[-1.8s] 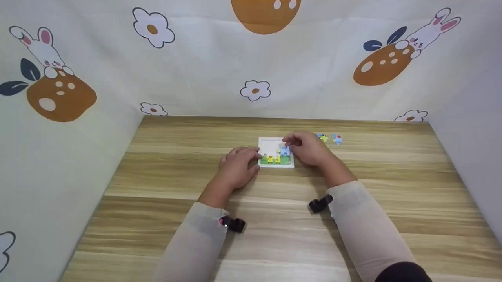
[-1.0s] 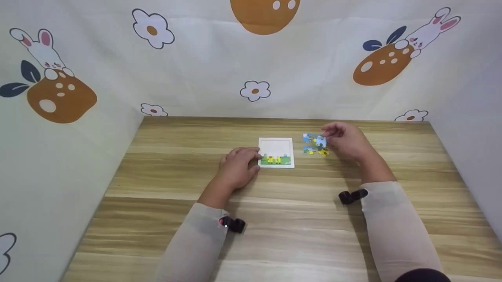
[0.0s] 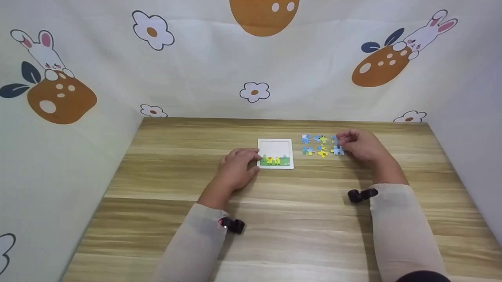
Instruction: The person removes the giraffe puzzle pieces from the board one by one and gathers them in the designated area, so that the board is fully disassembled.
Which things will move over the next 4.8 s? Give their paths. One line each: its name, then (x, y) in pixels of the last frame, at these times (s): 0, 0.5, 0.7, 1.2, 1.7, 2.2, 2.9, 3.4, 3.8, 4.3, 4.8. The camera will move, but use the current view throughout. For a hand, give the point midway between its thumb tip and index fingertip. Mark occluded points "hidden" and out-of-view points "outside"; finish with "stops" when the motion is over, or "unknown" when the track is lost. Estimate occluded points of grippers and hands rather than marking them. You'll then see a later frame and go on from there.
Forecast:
green and yellow corner puzzle piece: (265, 161) (265, 161) (265, 161) (265, 161) (265, 161) (265, 161) (265, 161) (264, 160) (266, 156) (294, 148) (308, 156)
right hand: (336, 145) (334, 142) (329, 140) (298, 139) (267, 147) (262, 161) (263, 164) (263, 163) (264, 157) (294, 150) (306, 158)

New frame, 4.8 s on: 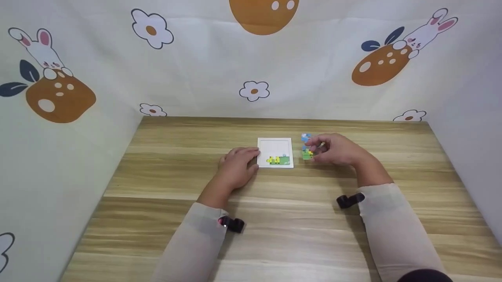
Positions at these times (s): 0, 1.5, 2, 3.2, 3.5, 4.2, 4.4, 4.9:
yellow giraffe legs puzzle piece: (274, 161) (274, 161) (274, 161) (273, 160) (275, 159) (289, 154) (305, 152) (322, 158)
right hand: (306, 157) (293, 160) (271, 158) (272, 165) (271, 165) (285, 159) (301, 157) (320, 164)

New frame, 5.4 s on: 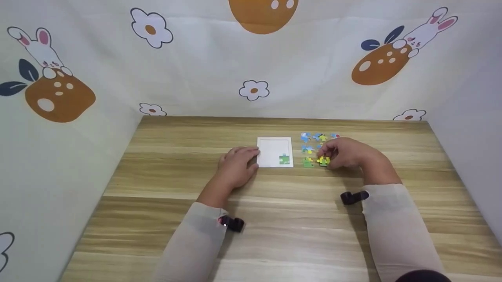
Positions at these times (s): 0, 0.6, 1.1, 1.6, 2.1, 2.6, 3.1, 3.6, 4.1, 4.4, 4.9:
green corner puzzle piece: (284, 159) (284, 159) (284, 159) (284, 160) (284, 158) (287, 157) (308, 146) (338, 153) (339, 159) stops
right hand: (323, 166) (307, 157) (285, 159) (282, 163) (282, 162) (285, 161) (305, 151) (336, 156) (337, 163) (337, 165) (335, 157)

